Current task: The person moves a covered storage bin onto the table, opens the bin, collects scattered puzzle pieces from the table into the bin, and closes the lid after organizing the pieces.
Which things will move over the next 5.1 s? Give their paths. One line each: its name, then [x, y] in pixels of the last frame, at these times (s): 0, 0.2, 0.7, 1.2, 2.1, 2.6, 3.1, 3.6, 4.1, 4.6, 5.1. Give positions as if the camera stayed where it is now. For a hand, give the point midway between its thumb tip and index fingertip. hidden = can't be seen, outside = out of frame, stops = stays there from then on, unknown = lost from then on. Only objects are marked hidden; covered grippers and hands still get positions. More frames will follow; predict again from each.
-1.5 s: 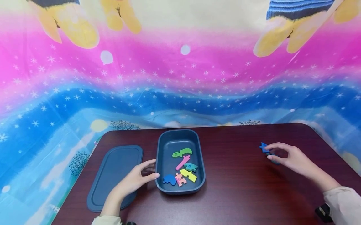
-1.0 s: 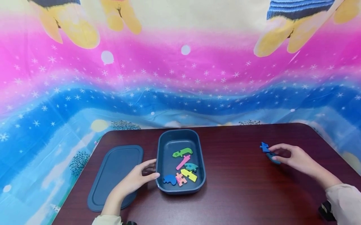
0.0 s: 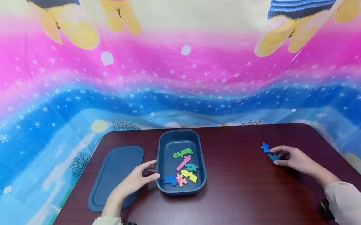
teal puzzle piece: [274, 158] [274, 158] [274, 157] [273, 157] [270, 157] [263, 160] [255, 163] [247, 164] [238, 164] [226, 165] [218, 166]
right hand: [274, 158] [274, 159] [274, 159] [274, 158] [271, 158] [265, 161] [256, 165] [249, 166] [239, 167] [228, 168] [219, 170]

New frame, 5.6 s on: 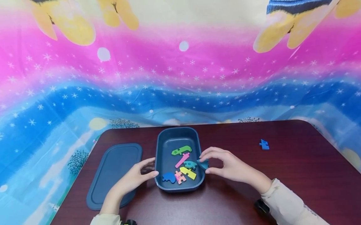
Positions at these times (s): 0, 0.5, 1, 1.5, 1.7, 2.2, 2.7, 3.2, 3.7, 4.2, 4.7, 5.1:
teal puzzle piece: [203, 164] [194, 165] [190, 163] [186, 159] [184, 158] [180, 154] [178, 153] [176, 154] [174, 159] stops
right hand: [204, 168] [195, 169] [190, 166] [186, 161] [184, 159] [180, 157] [178, 155] [176, 157] [176, 157] [177, 155] [181, 153] [188, 151]

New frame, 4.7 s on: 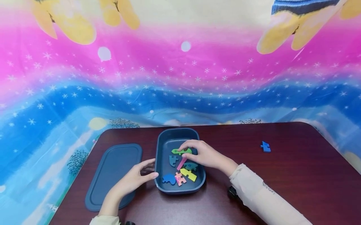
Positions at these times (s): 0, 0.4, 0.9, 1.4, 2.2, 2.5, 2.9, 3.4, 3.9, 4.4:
right hand: [181, 155] [189, 153] [202, 151] [219, 150] [240, 148] [246, 148] [255, 147] [264, 145] [269, 145] [268, 145]

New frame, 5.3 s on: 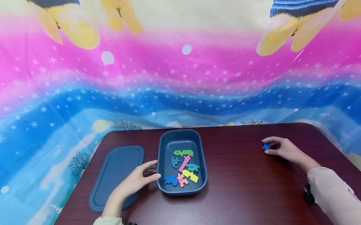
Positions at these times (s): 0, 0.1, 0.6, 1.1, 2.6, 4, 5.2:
small blue puzzle piece: [266, 147] [266, 147] [266, 147] [266, 148] [256, 152] [228, 156] [203, 155]
right hand: [266, 147] [265, 147] [266, 147] [266, 148] [256, 152] [228, 157] [202, 157]

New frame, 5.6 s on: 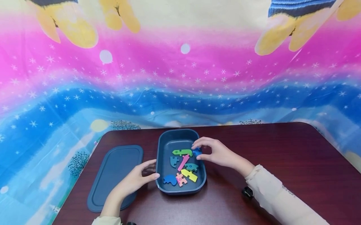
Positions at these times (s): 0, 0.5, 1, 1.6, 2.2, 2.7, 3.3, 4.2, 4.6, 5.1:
small blue puzzle piece: [197, 153] [193, 150] [191, 148] [191, 143] [189, 140] [188, 138] [183, 144] stops
right hand: [196, 154] [192, 153] [190, 150] [190, 145] [188, 141] [187, 139] [187, 138] [190, 143] [195, 151] [207, 158]

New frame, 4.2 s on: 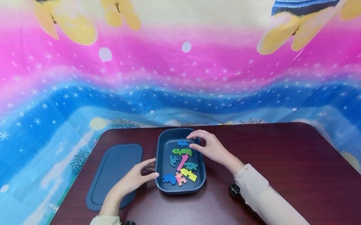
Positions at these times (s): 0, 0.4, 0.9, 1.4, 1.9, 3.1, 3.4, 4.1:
right hand: [190, 143] [195, 150] [207, 159] [224, 164] [232, 163] [237, 161] stops

